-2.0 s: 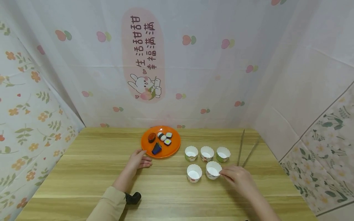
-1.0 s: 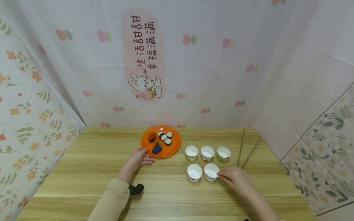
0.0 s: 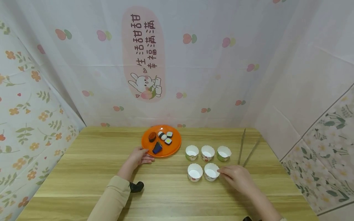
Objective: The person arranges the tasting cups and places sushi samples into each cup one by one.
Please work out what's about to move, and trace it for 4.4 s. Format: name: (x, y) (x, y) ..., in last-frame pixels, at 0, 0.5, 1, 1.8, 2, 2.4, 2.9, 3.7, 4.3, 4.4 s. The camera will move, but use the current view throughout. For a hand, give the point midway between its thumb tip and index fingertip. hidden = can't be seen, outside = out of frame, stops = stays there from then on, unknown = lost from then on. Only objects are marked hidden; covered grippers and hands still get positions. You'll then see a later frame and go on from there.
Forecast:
right hand: (222, 174) (230, 166) (241, 157) (250, 153) (250, 152) (250, 151) (251, 150) (254, 152) stops

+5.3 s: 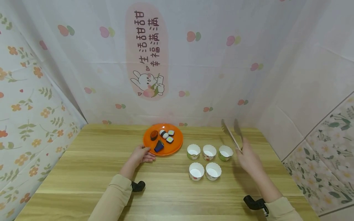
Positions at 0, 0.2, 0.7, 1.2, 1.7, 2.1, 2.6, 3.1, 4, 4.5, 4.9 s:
metal tongs: (236, 137) (231, 137) (219, 137) (208, 139) (200, 140) (195, 141) (188, 143) (185, 143) (181, 143) stops
right hand: (243, 142) (240, 143) (230, 144) (218, 146) (211, 146) (205, 147) (197, 147) (193, 148) (188, 148) stops

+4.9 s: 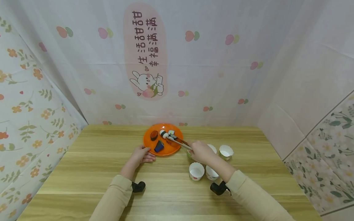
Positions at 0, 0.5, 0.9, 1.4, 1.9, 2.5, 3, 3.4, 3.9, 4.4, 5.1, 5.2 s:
metal tongs: (181, 142) (183, 143) (185, 143) (187, 143) (191, 143) (200, 147) (206, 150) (209, 152) (210, 153) (210, 153) (207, 149) (206, 148)
sushi roll with yellow center: (172, 138) (173, 137) (174, 137) (175, 137) (177, 136) (185, 138) (191, 142) (194, 145) (194, 146) (191, 153) stops
right hand: (189, 148) (189, 147) (192, 148) (193, 149) (200, 150) (211, 152) (218, 156) (220, 158) (221, 159) (221, 159) (219, 155) (218, 154)

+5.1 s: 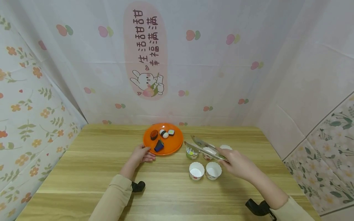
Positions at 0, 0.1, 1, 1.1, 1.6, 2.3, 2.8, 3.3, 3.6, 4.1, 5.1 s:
metal tongs: (207, 149) (206, 148) (198, 139) (197, 138) (191, 135) (186, 132) (185, 132) (184, 132) stops
right hand: (219, 155) (218, 154) (210, 144) (210, 143) (205, 139) (199, 136) (197, 136) (194, 136) (194, 136) (192, 137) (190, 139)

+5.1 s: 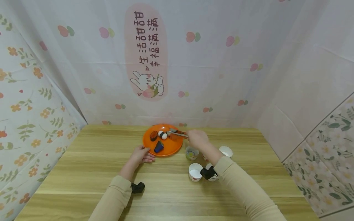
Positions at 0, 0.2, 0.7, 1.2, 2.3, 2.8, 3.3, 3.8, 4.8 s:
metal tongs: (181, 134) (181, 134) (183, 135) (184, 135) (186, 136) (189, 135) (194, 137) (202, 140) (219, 147)
sushi roll with green center: (172, 132) (172, 132) (173, 132) (174, 132) (174, 132) (175, 131) (178, 132) (184, 134) (200, 140)
right hand: (189, 140) (190, 139) (191, 141) (192, 140) (195, 140) (199, 139) (205, 141) (214, 145) (233, 154)

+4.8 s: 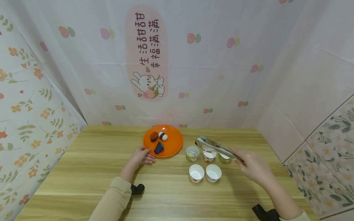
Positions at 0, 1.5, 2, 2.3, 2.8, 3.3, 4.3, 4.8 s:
metal tongs: (219, 149) (228, 156) (227, 155) (223, 153) (215, 149) (206, 145) (186, 137) (179, 136)
sushi roll with green center: (201, 141) (211, 149) (209, 155) (209, 155) (209, 155) (209, 155) hidden hidden
right hand: (234, 155) (243, 163) (241, 163) (239, 160) (230, 154) (220, 151) (199, 142) (191, 141)

